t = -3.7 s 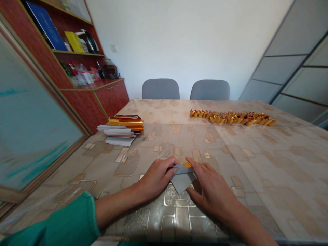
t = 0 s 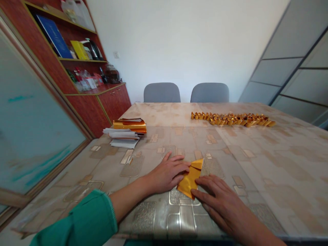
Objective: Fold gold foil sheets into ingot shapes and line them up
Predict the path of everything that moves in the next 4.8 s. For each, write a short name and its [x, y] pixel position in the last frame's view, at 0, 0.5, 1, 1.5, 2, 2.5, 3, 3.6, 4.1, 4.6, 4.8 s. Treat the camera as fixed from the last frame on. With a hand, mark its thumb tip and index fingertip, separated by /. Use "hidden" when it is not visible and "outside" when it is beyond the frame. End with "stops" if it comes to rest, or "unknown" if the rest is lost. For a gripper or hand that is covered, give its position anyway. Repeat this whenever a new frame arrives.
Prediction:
gold foil sheet: [190, 179] [190, 179] [194, 177] [190, 177] [188, 176] [186, 175] stops
left hand: [182, 177]/[190, 175] [184, 176]/[191, 175] [193, 208]/[190, 192] [186, 181]/[186, 185] [187, 199]/[182, 188] [177, 187]/[175, 186] [177, 183]/[174, 186] [174, 180]/[173, 184] [174, 180]/[174, 182] [186, 190]/[184, 188] [185, 193]/[187, 187]
right hand: [206, 204]/[190, 195] [205, 200]/[190, 193] [207, 171]/[197, 164] [200, 183]/[191, 174] [195, 181]/[192, 182] [193, 180]/[191, 183] [191, 178]/[191, 182] [191, 178]/[193, 183] [191, 178]/[194, 183] [192, 178]/[194, 179] [194, 178]/[195, 179]

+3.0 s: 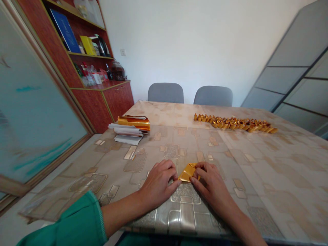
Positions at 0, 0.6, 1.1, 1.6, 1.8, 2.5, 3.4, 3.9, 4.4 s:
left hand: [178, 181]/[176, 184] [175, 178]/[175, 182] [175, 178]/[176, 180] [187, 188]/[185, 186] [186, 192]/[188, 186] [175, 192]/[186, 188] [188, 181]/[184, 183] [186, 178]/[184, 171] [186, 178]/[186, 168]
right hand: [192, 178]/[192, 181] [192, 177]/[194, 182] [192, 178]/[195, 182] [193, 178]/[195, 179] [195, 178]/[196, 179] [195, 179]/[196, 179] [195, 176]/[190, 169] [193, 164]/[189, 162] [198, 168]/[193, 167]

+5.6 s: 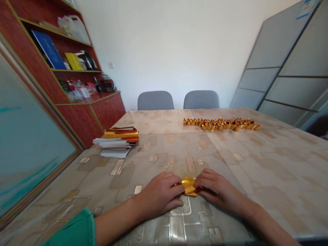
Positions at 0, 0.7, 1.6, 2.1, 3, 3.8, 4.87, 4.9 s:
gold foil sheet: [189, 186] [186, 185] [184, 173] [184, 177] [186, 181] [189, 189] [186, 187] [186, 187]
left hand: [185, 204]/[184, 193] [180, 201]/[185, 193] [179, 183]/[179, 170] [178, 185]/[177, 178] [175, 180]/[178, 185] [180, 203]/[184, 200] stops
right hand: [197, 190]/[194, 194] [194, 184]/[193, 188] [191, 167]/[191, 170] [191, 170]/[191, 172] [197, 182]/[198, 185] [198, 193]/[196, 193] [190, 180]/[189, 180] [190, 180]/[189, 179]

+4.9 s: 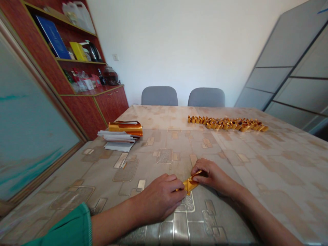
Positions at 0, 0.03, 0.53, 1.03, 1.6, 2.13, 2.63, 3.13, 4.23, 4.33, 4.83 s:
gold foil sheet: [190, 184] [190, 184] [191, 182] [193, 183] [196, 178] [195, 179] [195, 179] [195, 179] [192, 184] [194, 181] [193, 180]
left hand: [183, 201]/[186, 199] [183, 202]/[186, 199] [187, 194]/[190, 191] [187, 196]/[191, 193] [187, 199]/[196, 190] [185, 198]/[196, 192] [183, 202]/[196, 192] [183, 214]/[195, 191] [183, 216]/[193, 195] stops
right hand: [193, 177]/[193, 177] [193, 177]/[193, 177] [193, 177]/[193, 178] [192, 177]/[194, 176] [202, 172]/[198, 166] [203, 205]/[192, 185] [204, 211]/[193, 187] [206, 211]/[196, 183] [201, 186]/[194, 178] [204, 181]/[197, 174] [203, 203]/[194, 187]

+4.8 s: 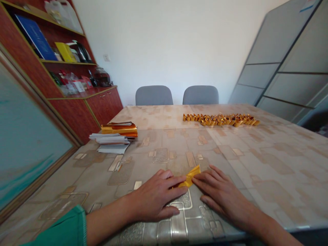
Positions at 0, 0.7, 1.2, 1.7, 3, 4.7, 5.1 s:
gold foil sheet: [190, 177] [185, 182] [182, 175] [185, 176] [175, 153] [176, 156] [174, 152]
left hand: [180, 214]/[190, 191] [184, 188]/[185, 177] [181, 181]/[181, 176] [186, 171]/[184, 175] [179, 154]/[173, 156] unknown
right hand: [201, 199]/[191, 184] [194, 174]/[191, 175] [187, 169]/[190, 173] [184, 167]/[184, 160] [181, 156]/[185, 161] [186, 168]/[184, 168] [184, 155]/[185, 162]

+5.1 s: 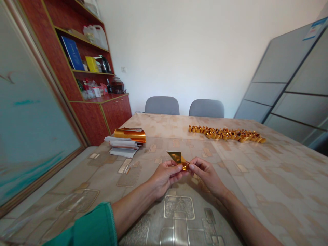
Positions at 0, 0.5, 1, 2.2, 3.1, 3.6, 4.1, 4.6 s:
left hand: [185, 166]/[180, 166] [187, 168]/[180, 167] [185, 165]/[178, 165] [183, 159]/[183, 164] [183, 158]/[181, 161] [182, 158]/[182, 161] [182, 157]/[181, 162] [183, 160]/[181, 161]
right hand: [190, 165]/[189, 172] [187, 175]/[186, 177] [185, 175]/[185, 177] [183, 162]/[186, 167] [185, 163]/[185, 165] [185, 161]/[186, 160] [186, 158]/[187, 164] [183, 159]/[184, 167]

